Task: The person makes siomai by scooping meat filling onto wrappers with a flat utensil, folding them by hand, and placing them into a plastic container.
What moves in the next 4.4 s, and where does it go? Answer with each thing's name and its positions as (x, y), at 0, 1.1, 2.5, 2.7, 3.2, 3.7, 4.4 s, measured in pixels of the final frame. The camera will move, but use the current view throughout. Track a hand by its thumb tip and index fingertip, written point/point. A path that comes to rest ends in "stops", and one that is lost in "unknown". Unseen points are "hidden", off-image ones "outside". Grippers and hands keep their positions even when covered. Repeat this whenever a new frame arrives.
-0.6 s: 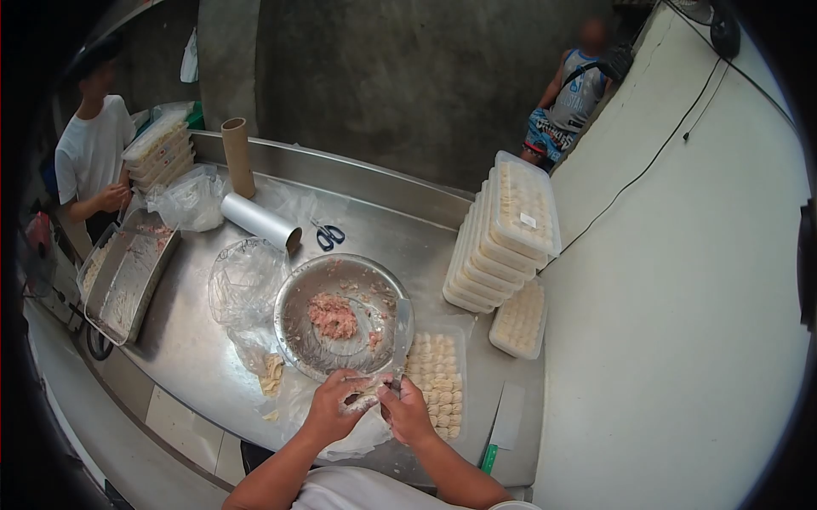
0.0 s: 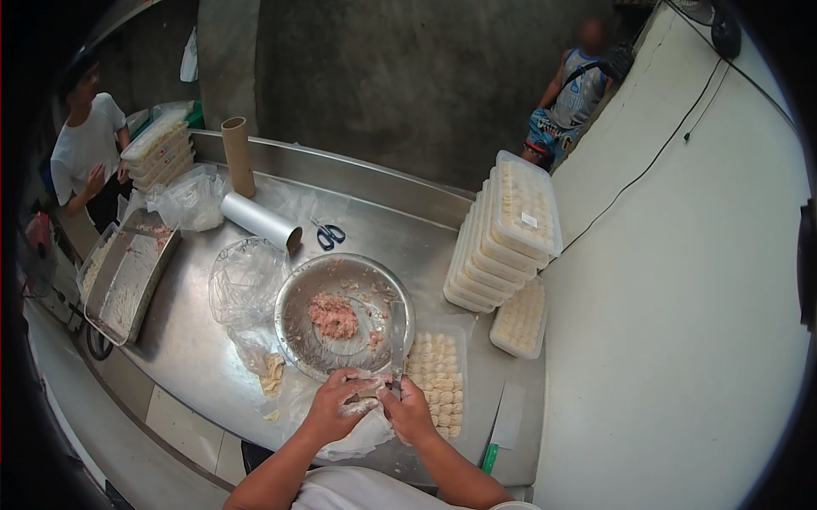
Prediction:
flat metal spatula: (398, 344) (394, 342) (394, 341) (395, 341) (471, 350) (487, 362) (480, 380)
siomai dumpling: (364, 397) (364, 398) (364, 398) (363, 398) (371, 396) (371, 396) (435, 381)
left hand: (372, 403)/(371, 383) (371, 406)/(374, 385) (369, 403)/(373, 383) (370, 403)/(373, 382) (383, 400)/(386, 384) (382, 399)/(385, 384) (437, 388)/(436, 377)
right hand: (378, 389)/(375, 379) (381, 387)/(374, 380) (383, 387)/(376, 379) (382, 387)/(375, 379) (451, 380)/(449, 374) (477, 387)/(482, 386) (466, 403)/(463, 403)

